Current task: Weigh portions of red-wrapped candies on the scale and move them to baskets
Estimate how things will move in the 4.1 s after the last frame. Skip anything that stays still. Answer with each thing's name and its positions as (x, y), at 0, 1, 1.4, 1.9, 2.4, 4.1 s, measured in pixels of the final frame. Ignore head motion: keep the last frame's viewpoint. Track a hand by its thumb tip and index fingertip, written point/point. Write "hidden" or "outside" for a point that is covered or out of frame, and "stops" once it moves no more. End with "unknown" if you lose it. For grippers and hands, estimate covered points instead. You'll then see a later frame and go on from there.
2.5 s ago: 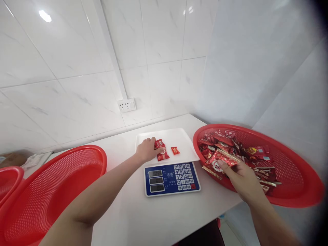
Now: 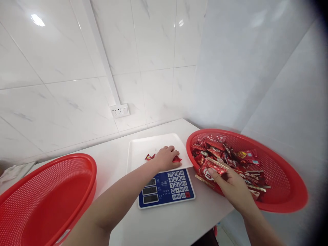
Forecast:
small bunch of red candies: (163, 159) (152, 157) (152, 156) (83, 163) (83, 198) (83, 198)
left hand: (182, 164)/(181, 157) (154, 163)/(156, 156) (155, 159)/(155, 155) (89, 164)/(94, 160) (145, 185)/(147, 169) (153, 182)/(152, 170)

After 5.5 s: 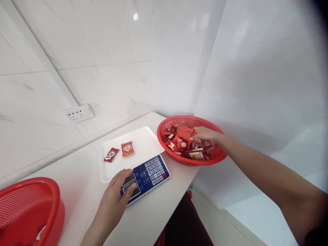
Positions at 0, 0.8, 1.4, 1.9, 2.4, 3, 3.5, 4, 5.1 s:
right hand: (189, 140)/(189, 136) (194, 131)/(195, 130) (197, 134)/(191, 130) (197, 134)/(191, 126) (196, 134)/(192, 131) (194, 133)/(194, 133) (194, 133)/(193, 134) (195, 136)/(196, 134) (192, 139)/(191, 138)

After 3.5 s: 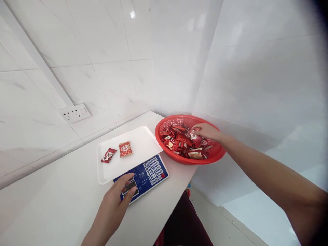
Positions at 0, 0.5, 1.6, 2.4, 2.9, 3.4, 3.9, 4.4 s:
handful of red-wrapped candies: hidden hidden hidden hidden (197, 129) (148, 154) (128, 168) (128, 168)
left hand: (133, 185)/(133, 175) (133, 186)/(134, 176) (133, 186)/(134, 176) (136, 187)/(137, 177) (137, 186)/(138, 176) (139, 158)/(138, 148) (123, 162)/(127, 158) (119, 162)/(121, 159)

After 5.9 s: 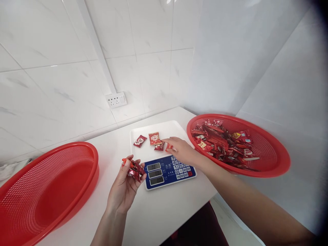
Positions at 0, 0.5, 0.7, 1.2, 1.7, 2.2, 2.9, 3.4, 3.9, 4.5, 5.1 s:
handful of red-wrapped candies: (134, 169) (166, 221) (165, 218) (151, 198) (161, 201) (153, 204) (154, 198) hidden hidden hidden hidden
small orange-red candy: (125, 161) (166, 201) (171, 192) (151, 152) (146, 148) stops
red candy with white emblem: hidden hidden hidden hidden (162, 191) (163, 169) (152, 149) stops
dark red candy with white emblem: hidden hidden hidden hidden hidden hidden (157, 198) (171, 185) (183, 156) (168, 135) (168, 135)
red candy packet with white lettering: hidden hidden hidden hidden hidden hidden hidden (151, 210) (147, 200) (160, 205) (168, 203)
left hand: (131, 162)/(132, 157) (172, 202)/(177, 199) (168, 195)/(173, 192) (151, 181)/(154, 179) (165, 189)/(161, 182) (159, 186)/(154, 175) (155, 184)/(150, 178) (153, 185)/(151, 182) (142, 190)/(142, 185) (156, 202)/(152, 191) (163, 201)/(161, 198)
right hand: (168, 150)/(160, 142) (171, 214)/(161, 200) (168, 199)/(168, 195) (160, 153)/(154, 148) (169, 196)/(163, 194) (167, 174)/(161, 168) (163, 200)/(157, 185) (176, 185)/(170, 180) (188, 160)/(184, 154) (175, 168)/(171, 165) (171, 202)/(172, 210)

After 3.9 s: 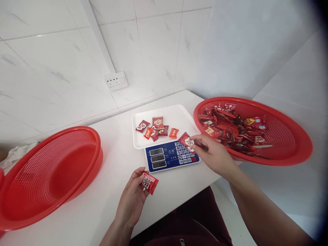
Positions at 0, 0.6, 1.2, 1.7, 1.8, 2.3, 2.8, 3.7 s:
dark red candy with white emblem: (142, 126) (142, 126) (142, 126) (142, 126) (142, 126) (142, 126) (143, 126) (150, 124)
dark red candy with white emblem: (189, 142) (173, 119) stops
red candy packet with white lettering: (149, 182) (162, 188) (170, 186) (171, 185) (171, 185) (171, 184) (207, 137) (224, 129)
left hand: (144, 173)/(144, 169) (158, 185)/(154, 175) (165, 185)/(164, 181) (166, 184)/(163, 184) (167, 184)/(164, 183) (167, 183)/(163, 186) (144, 138)/(143, 130) (130, 155)/(129, 149)
right hand: (193, 146)/(189, 140) (179, 154)/(175, 150) (173, 186)/(173, 193) (173, 189)/(176, 193) (174, 189)/(178, 193) (173, 187)/(175, 190) (208, 143)/(207, 141) (224, 133)/(222, 133)

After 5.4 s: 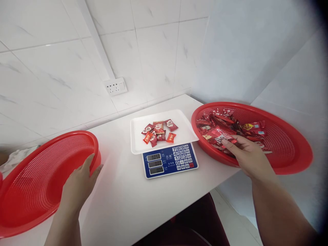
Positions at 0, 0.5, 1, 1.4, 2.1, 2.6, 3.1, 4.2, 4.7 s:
empty red plastic basket: (48, 178) (48, 178) (49, 177) (64, 166) (74, 162) stops
small maroon candy: (161, 136) (161, 136) (161, 136) (161, 136) (161, 136) (161, 136) (161, 136) (161, 136) (171, 127)
red candy packet with white lettering: (220, 136) (221, 136) (220, 136) (219, 136) (219, 137) (219, 137) (218, 137) (155, 200) (157, 200)
right hand: (221, 140)/(219, 139) (221, 140)/(219, 139) (221, 140)/(219, 140) (220, 140)/(219, 140) (220, 141)/(219, 140) (219, 141)/(219, 142) (220, 141)/(220, 141) (164, 139)/(160, 137) (178, 127)/(174, 126)

